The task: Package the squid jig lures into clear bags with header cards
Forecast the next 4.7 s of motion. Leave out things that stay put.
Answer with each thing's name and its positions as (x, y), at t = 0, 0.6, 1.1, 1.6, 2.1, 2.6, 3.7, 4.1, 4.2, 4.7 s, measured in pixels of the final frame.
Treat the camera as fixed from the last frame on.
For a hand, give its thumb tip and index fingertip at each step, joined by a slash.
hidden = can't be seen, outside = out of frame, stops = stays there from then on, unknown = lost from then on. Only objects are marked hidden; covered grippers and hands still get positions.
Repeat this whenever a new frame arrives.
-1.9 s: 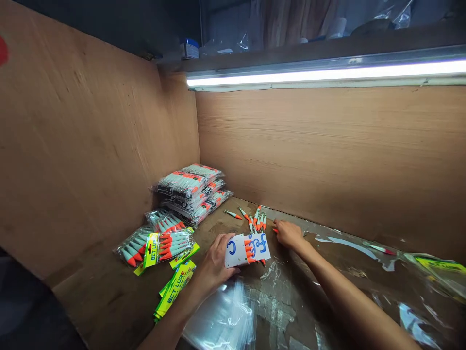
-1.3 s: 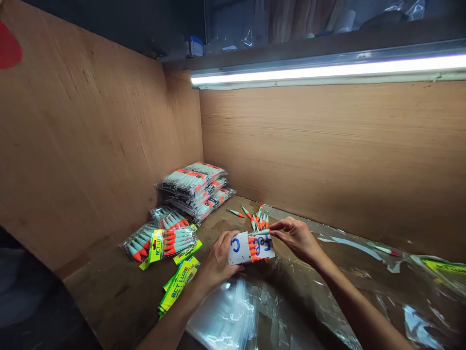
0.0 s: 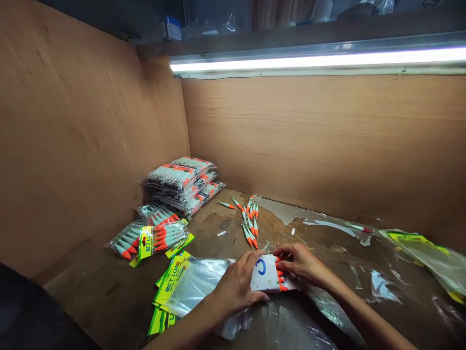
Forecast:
white folded card with blue lettering: (270, 273) (282, 280) (287, 284) (287, 284) (284, 277) (296, 264) (291, 294) (289, 298) (288, 296) (300, 289)
bunch of white and orange squid jigs: (280, 275) hidden hidden hidden hidden (283, 256) (278, 288) (276, 291) (276, 291) (292, 285)
clear bag with yellow-green header card: hidden (204, 274) (217, 276) (220, 256) (235, 273) (230, 272) (234, 273) (235, 287) (235, 286) (239, 260)
left hand: (267, 305)/(266, 252) (218, 270)/(217, 255) (230, 253)/(232, 241) (204, 218)/(207, 225) (248, 252)/(241, 256) (248, 269)/(239, 268) (263, 290)/(262, 288) (269, 297)/(269, 303) (267, 294)/(268, 299) (257, 269)/(255, 264)
right hand: (280, 260)/(272, 252) (290, 297)/(269, 286) (247, 264)/(246, 241) (243, 231)/(244, 215) (272, 266)/(281, 237) (320, 296)/(302, 249) (325, 331)/(294, 270) (323, 335)/(290, 273) (323, 335)/(290, 273) (333, 319)/(308, 263)

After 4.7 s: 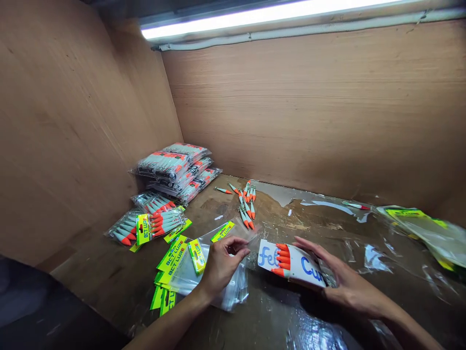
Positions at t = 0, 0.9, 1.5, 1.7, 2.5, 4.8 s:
white folded card with blue lettering: (291, 264) (289, 268) (280, 271) (280, 273) (270, 263) hidden
bunch of white and orange squid jigs: (284, 261) (278, 264) (268, 265) (266, 259) hidden hidden
clear bag with yellow-green header card: (233, 241) (236, 247) (232, 251) (233, 252) (230, 256) hidden
left hand: (250, 249)/(248, 244) (257, 272)/(267, 272) (258, 268)/(258, 273) (265, 277)/(265, 280) (268, 297)/(267, 238) unknown
right hand: (321, 289)/(300, 240) (319, 294)/(292, 246) (312, 303)/(280, 254) (306, 302)/(276, 254) (286, 287)/(263, 257) (281, 211)/(273, 191)

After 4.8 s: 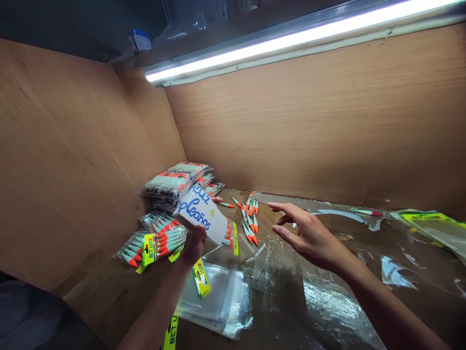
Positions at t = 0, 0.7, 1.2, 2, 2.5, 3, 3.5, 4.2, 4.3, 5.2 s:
white folded card with blue lettering: hidden (234, 248) (272, 200) (314, 224) stops
bunch of white and orange squid jigs: hidden (240, 291) (239, 280) (248, 250) (244, 236) (243, 238) (244, 239) (251, 241) (251, 241) (251, 245)
clear bag with yellow-green header card: hidden (240, 296) (239, 287) (248, 255) (246, 242) (243, 240) (244, 241) (249, 246) (250, 246) (249, 250)
right hand: (277, 227)/(268, 206) (233, 227)/(228, 210) (276, 185)/(275, 175) (260, 211)/(259, 211) (248, 241)/(252, 244) (246, 236)/(248, 238) (246, 236)/(252, 237) (254, 222)/(252, 223) (254, 225)/(255, 227) (253, 228)/(256, 231)

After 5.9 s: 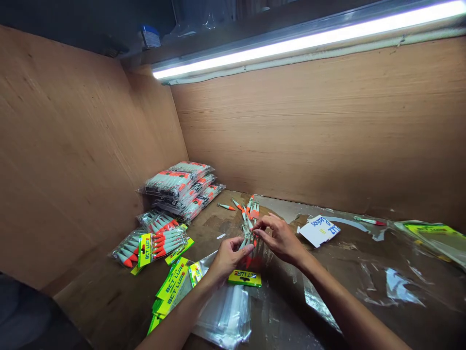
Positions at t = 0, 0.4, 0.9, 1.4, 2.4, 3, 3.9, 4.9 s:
bunch of white and orange squid jigs: (251, 248) (250, 246) (247, 243) (246, 239) (243, 238) (247, 243) (251, 248) (255, 269)
clear bag with yellow-green header card: (250, 253) (249, 251) (247, 246) (246, 243) (243, 242) (246, 247) (249, 253) (256, 275)
left hand: (254, 247)/(254, 247) (252, 247)/(252, 246) (244, 237)/(244, 237) (246, 239)/(248, 235) (242, 235)/(244, 233) (249, 244)/(251, 238) (251, 244)/(251, 246) (249, 241)/(256, 239)
right hand: (256, 232)/(255, 234) (259, 228)/(256, 229) (250, 240)/(249, 239) (248, 238)/(248, 237) (245, 238)/(248, 239) (255, 226)/(253, 222) (256, 227)/(257, 230) (254, 234)/(259, 243)

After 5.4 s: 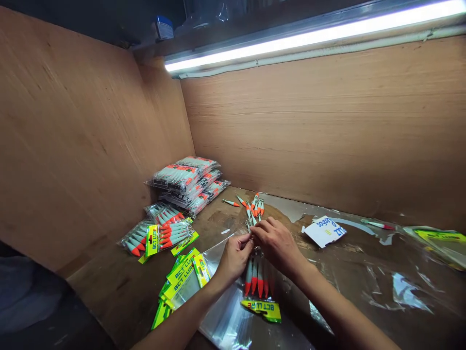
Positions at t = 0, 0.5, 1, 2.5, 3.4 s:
bunch of white and orange squid jigs: (257, 276) (261, 281) (259, 280) (264, 271) (270, 298)
clear bag with yellow-green header card: (258, 281) (261, 287) (260, 285) (265, 277) (270, 307)
left hand: (259, 239)/(264, 238) (262, 243)/(267, 247) (259, 240)/(264, 237) (256, 236)/(262, 231) (272, 275)/(275, 257)
right hand: (257, 236)/(252, 234) (267, 223)/(265, 228) (258, 236)/(252, 229) (271, 245)/(269, 249) (285, 268)/(285, 271)

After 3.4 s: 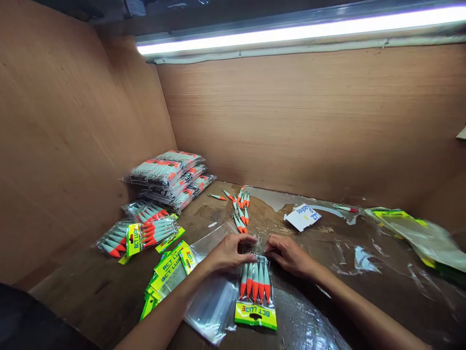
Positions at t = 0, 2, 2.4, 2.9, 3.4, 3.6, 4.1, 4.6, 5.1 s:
white folded card with blue lettering: (303, 217) (303, 217) (303, 217) (303, 217) (265, 218) (234, 226) (208, 216) (221, 223) (220, 229)
bunch of white and orange squid jigs: (256, 281) (255, 279) (128, 222) (148, 222) stops
clear bag with yellow-green header card: (256, 289) (255, 287) (125, 225) (143, 223) stops
white and orange squid jig: hidden (239, 228) (239, 228) (239, 228) (238, 224) (238, 223) (238, 219) (232, 227) (228, 237)
left hand: (257, 260)/(260, 244) (248, 257)/(256, 252) (141, 226)/(150, 210) (195, 262)/(204, 243) (252, 268)/(241, 218) (229, 243)/(224, 210) (204, 230)/(197, 203) (213, 240)/(211, 211) (212, 242)/(219, 214)
right hand: (268, 253)/(268, 256) (268, 265)/(261, 263) (272, 255)/(267, 240) (260, 230)/(260, 230) (276, 216)/(274, 222) (247, 217)/(241, 224) (243, 222)/(246, 223) (242, 222)/(242, 225) (233, 236)/(226, 230)

